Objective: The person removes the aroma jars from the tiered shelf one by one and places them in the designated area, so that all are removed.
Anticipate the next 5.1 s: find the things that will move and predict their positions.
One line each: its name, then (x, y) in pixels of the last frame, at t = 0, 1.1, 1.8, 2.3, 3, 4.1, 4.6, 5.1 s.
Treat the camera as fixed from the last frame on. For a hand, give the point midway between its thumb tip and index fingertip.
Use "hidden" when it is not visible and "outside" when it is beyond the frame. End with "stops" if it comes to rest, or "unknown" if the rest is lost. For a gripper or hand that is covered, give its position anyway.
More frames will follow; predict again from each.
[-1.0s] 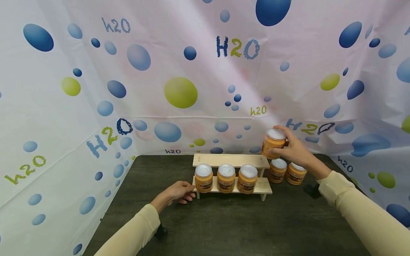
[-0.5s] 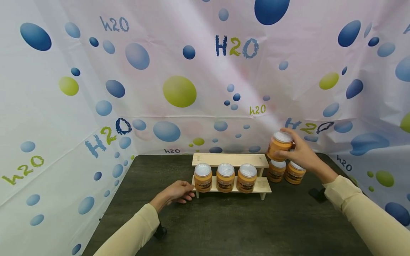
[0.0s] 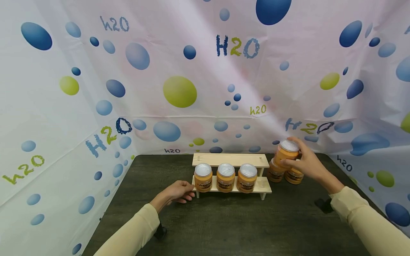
orange jar with white lid: (286, 154) (290, 167) (287, 176) (285, 181) (283, 182) (279, 182) (280, 184) (281, 186)
right hand: (285, 149) (288, 161) (285, 172) (282, 176) (281, 179) (277, 180) (278, 180) (280, 183)

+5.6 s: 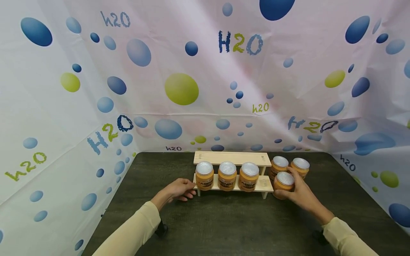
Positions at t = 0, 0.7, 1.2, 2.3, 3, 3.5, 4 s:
right hand: (281, 178) (275, 161) (255, 168) (247, 174) (246, 174) (247, 171) (248, 166)

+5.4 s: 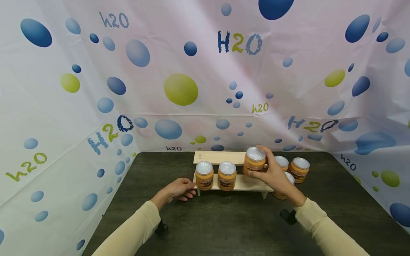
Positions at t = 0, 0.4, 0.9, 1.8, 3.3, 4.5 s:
orange jar with white lid: (254, 162) (258, 162) (261, 160) (272, 156) (293, 157) (320, 173)
right hand: (253, 159) (257, 159) (261, 156) (271, 152) (293, 152) (323, 167)

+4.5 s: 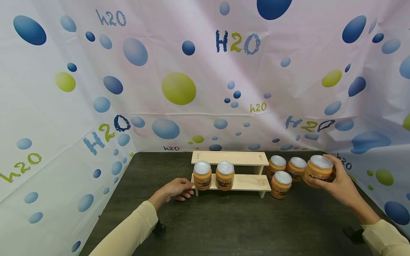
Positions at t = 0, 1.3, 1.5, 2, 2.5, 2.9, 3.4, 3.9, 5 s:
orange jar with white lid: (318, 172) (308, 186) (305, 186) stops
right hand: (320, 166) (309, 182) (306, 183) (304, 183) (304, 183) (305, 178) (299, 156) (250, 160) (230, 171)

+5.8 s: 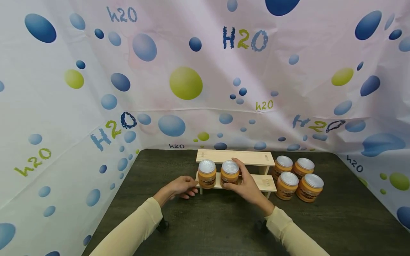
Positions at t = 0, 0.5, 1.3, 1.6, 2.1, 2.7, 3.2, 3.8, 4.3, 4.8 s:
orange jar with white lid: (229, 175) (229, 175) (232, 171) (234, 170) (241, 168) (253, 169) (264, 170) (282, 179) (288, 187) (291, 194)
right hand: (228, 171) (227, 171) (229, 166) (232, 165) (239, 164) (251, 164) (263, 165) (281, 173) (286, 182) (290, 189)

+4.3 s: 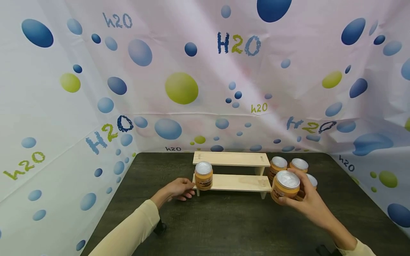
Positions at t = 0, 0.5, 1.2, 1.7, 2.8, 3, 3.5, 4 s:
orange jar with white lid: (285, 188) (289, 194) (290, 199) (289, 203) (287, 207) stops
right hand: (284, 182) (288, 190) (289, 194) (288, 199) (285, 204) stops

